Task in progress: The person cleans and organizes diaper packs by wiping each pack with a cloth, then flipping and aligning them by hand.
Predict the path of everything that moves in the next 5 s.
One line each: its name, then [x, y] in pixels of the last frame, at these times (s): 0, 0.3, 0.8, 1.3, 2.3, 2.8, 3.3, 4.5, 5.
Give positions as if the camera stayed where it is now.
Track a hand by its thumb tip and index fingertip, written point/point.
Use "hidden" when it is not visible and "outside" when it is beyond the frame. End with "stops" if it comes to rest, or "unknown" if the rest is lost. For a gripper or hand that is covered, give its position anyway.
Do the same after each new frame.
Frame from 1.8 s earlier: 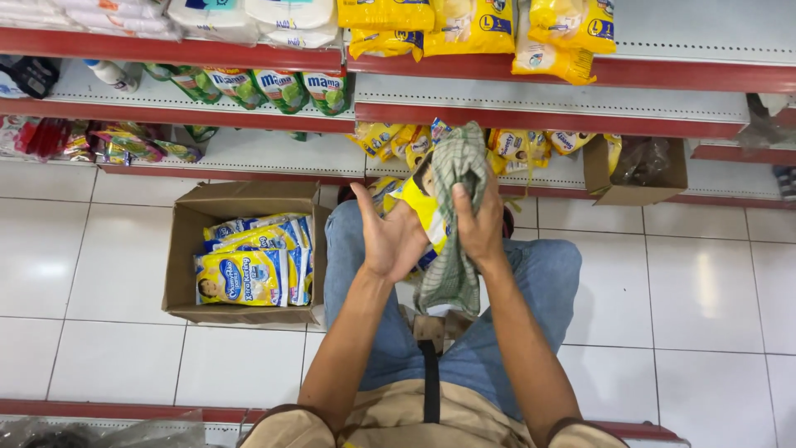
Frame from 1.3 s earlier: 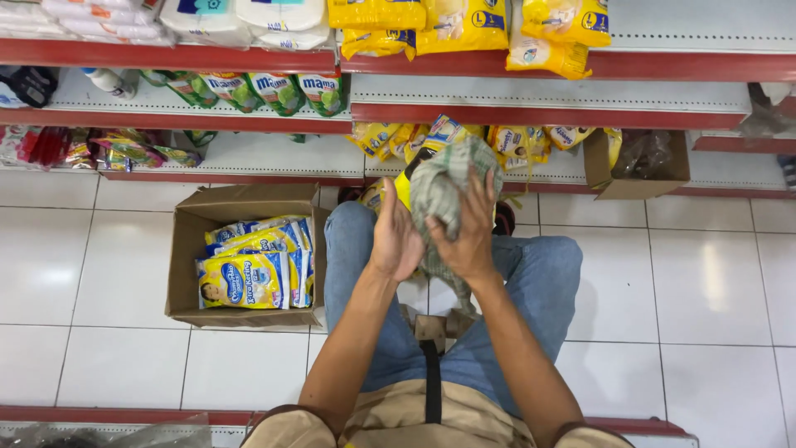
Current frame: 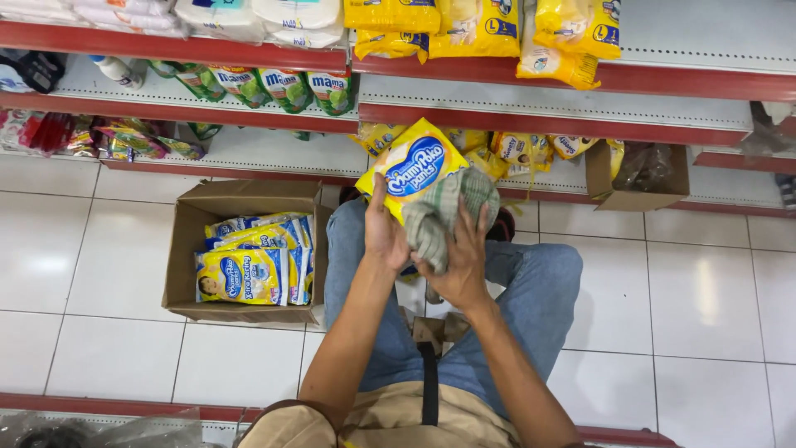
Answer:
yellow and blue diaper pack: [417, 180] [423, 194] [482, 209] [464, 186] [448, 182] [417, 188] [432, 208] [454, 155] [429, 155]
green checked cloth: [448, 214] [494, 222] [541, 200] [465, 218] [435, 214] [450, 208] [474, 182] [511, 185] [496, 194]
left hand: [376, 174]/[416, 159] [373, 175]/[408, 160] [455, 245]/[444, 181] [436, 206]/[442, 184] [386, 174]/[440, 171] [417, 193]/[436, 176] [432, 205]/[453, 195] [436, 196]/[462, 191] [414, 194]/[453, 187]
right hand: [417, 250]/[435, 211] [473, 234]/[482, 216] [523, 198]/[545, 179] [472, 240]/[512, 195] [398, 264]/[418, 209] [429, 219]/[448, 182] [455, 202]/[480, 163] [490, 194]/[513, 175] [482, 201]/[491, 175]

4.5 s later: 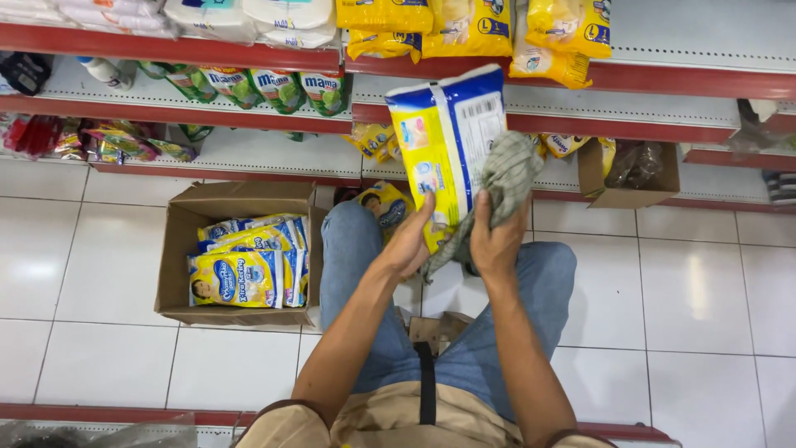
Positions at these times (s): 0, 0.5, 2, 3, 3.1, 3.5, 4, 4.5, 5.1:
yellow and blue diaper pack: [448, 156] [422, 156] [405, 150] [451, 200] [442, 190] [451, 190] [444, 196] [454, 199] [451, 183]
green checked cloth: [504, 184] [489, 193] [460, 219] [534, 199] [506, 202] [453, 192] [487, 237] [542, 198] [430, 232]
left hand: [430, 197]/[456, 191] [408, 195]/[447, 187] [393, 172]/[435, 165] [409, 186]/[451, 188] [400, 178]/[453, 178] [389, 185]/[455, 180] [354, 173]/[441, 175] [389, 174]/[456, 180] [364, 178]/[444, 188]
right hand: [483, 193]/[506, 173] [476, 200]/[484, 174] [426, 248]/[445, 211] [549, 182]/[576, 167] [482, 221]/[516, 191] [430, 223]/[454, 177] [499, 206]/[493, 188] [538, 196]/[559, 180] [417, 274]/[430, 231]

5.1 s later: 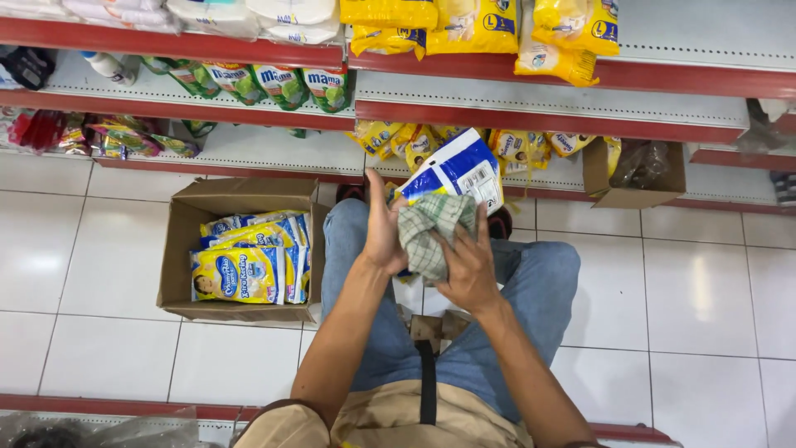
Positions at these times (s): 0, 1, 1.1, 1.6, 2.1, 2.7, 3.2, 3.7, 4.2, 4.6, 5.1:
yellow and blue diaper pack: [454, 180] [451, 165] [447, 163] [451, 204] [456, 168] [450, 170] [430, 187] [453, 157] [429, 161] [425, 186] [444, 199]
green checked cloth: [433, 229] [444, 222] [461, 210] [517, 202] [460, 211] [455, 215] [487, 220] [469, 208] [458, 204] [482, 210] [509, 199]
left hand: [366, 175]/[447, 185] [372, 163]/[456, 162] [367, 160]/[449, 150] [399, 174]/[442, 176] [419, 176]/[454, 181] [417, 181]/[443, 177] [392, 165]/[422, 154] [419, 185]/[462, 181] [381, 181]/[450, 174] [369, 181]/[442, 175] [359, 177]/[440, 180]
right hand: [419, 272]/[433, 228] [406, 271]/[427, 225] [429, 248]/[456, 208] [502, 196]/[525, 167] [428, 248]/[441, 207] [421, 244]/[441, 210] [473, 217]/[506, 190] [432, 238]/[473, 202] [424, 236]/[457, 199] [470, 202]/[484, 173] [487, 201]/[513, 169]

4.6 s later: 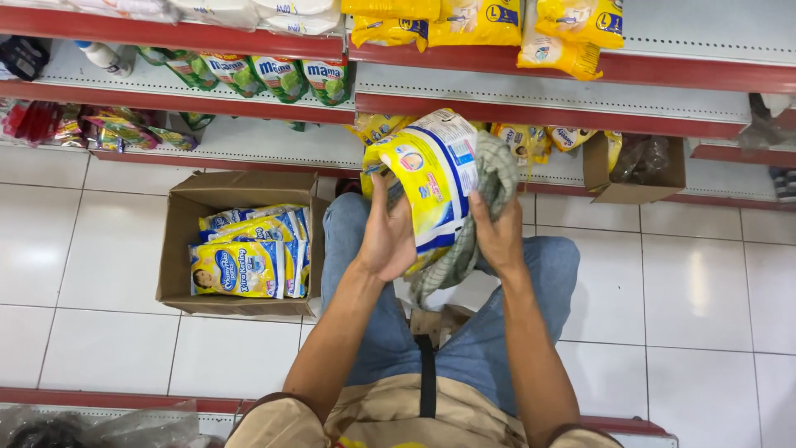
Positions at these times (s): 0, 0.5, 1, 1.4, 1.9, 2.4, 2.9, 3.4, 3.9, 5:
yellow and blue diaper pack: [425, 180] [444, 194] [450, 199] [435, 217] [445, 194] [451, 207] [443, 174] [453, 172] [443, 186] [436, 173]
green checked cloth: [483, 205] [510, 195] [539, 198] [475, 184] [471, 237] [506, 215] [465, 211] [463, 224] [477, 215] [431, 238]
left hand: [370, 174]/[442, 170] [359, 170]/[440, 175] [363, 181]/[446, 187] [376, 177]/[469, 183] [353, 172]/[450, 172] [413, 196]/[444, 186] [415, 175]/[462, 178] [412, 166]/[460, 165] [424, 182]/[461, 176] [404, 176]/[457, 181]
right hand: [470, 198]/[484, 168] [487, 197]/[514, 165] [531, 191]/[558, 176] [453, 216]/[466, 177] [493, 192]/[492, 192] [486, 210]/[503, 185] [415, 254]/[438, 208] [425, 262]/[447, 220] [460, 229]/[477, 199] [407, 270]/[421, 230]

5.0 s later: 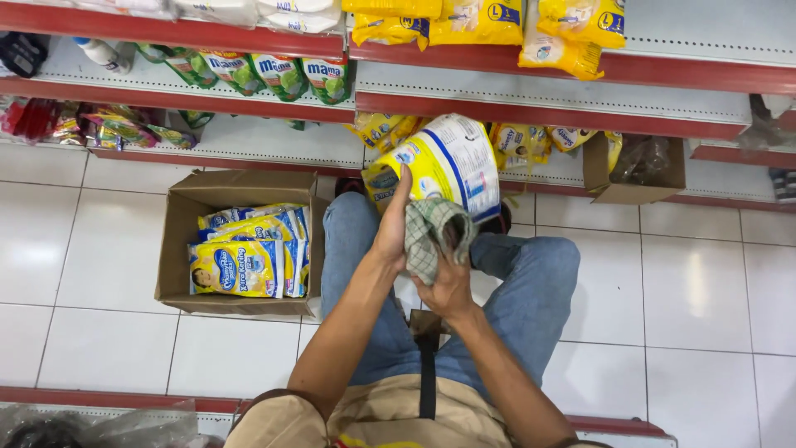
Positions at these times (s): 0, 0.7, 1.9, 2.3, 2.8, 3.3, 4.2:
yellow and blue diaper pack: [442, 168] [422, 165] [435, 185] [432, 185] [434, 176] [435, 179] [434, 205]
green checked cloth: [435, 234] [472, 190] [487, 170] [481, 169] [479, 183] [486, 203] [469, 186]
left hand: [409, 171]/[463, 177] [421, 192]/[436, 178] [414, 187]/[461, 183] [411, 185]/[462, 179] [401, 178]/[466, 176] [366, 171]/[445, 165] [388, 180]/[458, 178]
right hand: [411, 267]/[426, 226] [444, 219]/[472, 181] [487, 172]/[499, 150] [474, 183]/[497, 156] [466, 205]/[492, 173] [485, 193]/[493, 178] [460, 183]/[476, 154]

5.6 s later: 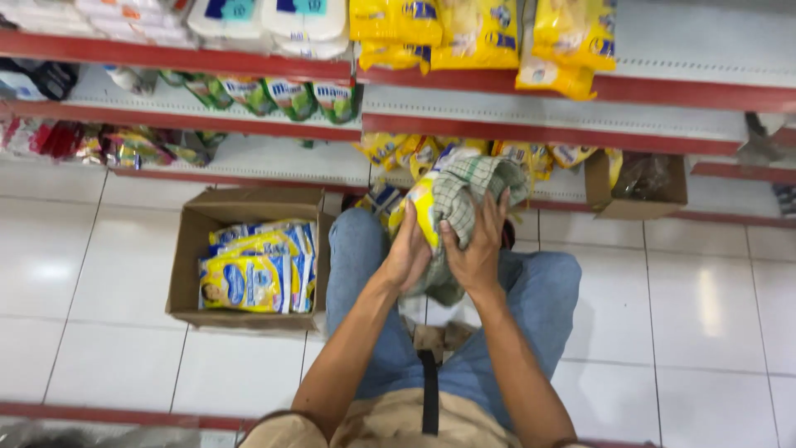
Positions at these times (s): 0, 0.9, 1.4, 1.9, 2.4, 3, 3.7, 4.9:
yellow and blue diaper pack: [425, 199] [432, 191] [438, 192] [441, 188] [426, 183] [442, 203] [440, 223] [496, 209]
green checked cloth: [470, 197] [470, 203] [484, 201] [493, 198] [481, 210] [509, 215] [485, 196] [452, 218]
left hand: [405, 205]/[448, 196] [397, 198]/[451, 189] [389, 185]/[442, 172] [424, 198]/[465, 191] [395, 187]/[439, 169] [382, 179]/[436, 175] [395, 205]/[463, 205] [397, 204]/[458, 203]
right hand: [440, 227]/[461, 196] [434, 237]/[457, 202] [464, 218]/[493, 185] [467, 219]/[506, 189] [450, 241]/[472, 204] [492, 211]/[515, 185] [479, 209]/[499, 187] [431, 261]/[445, 229]

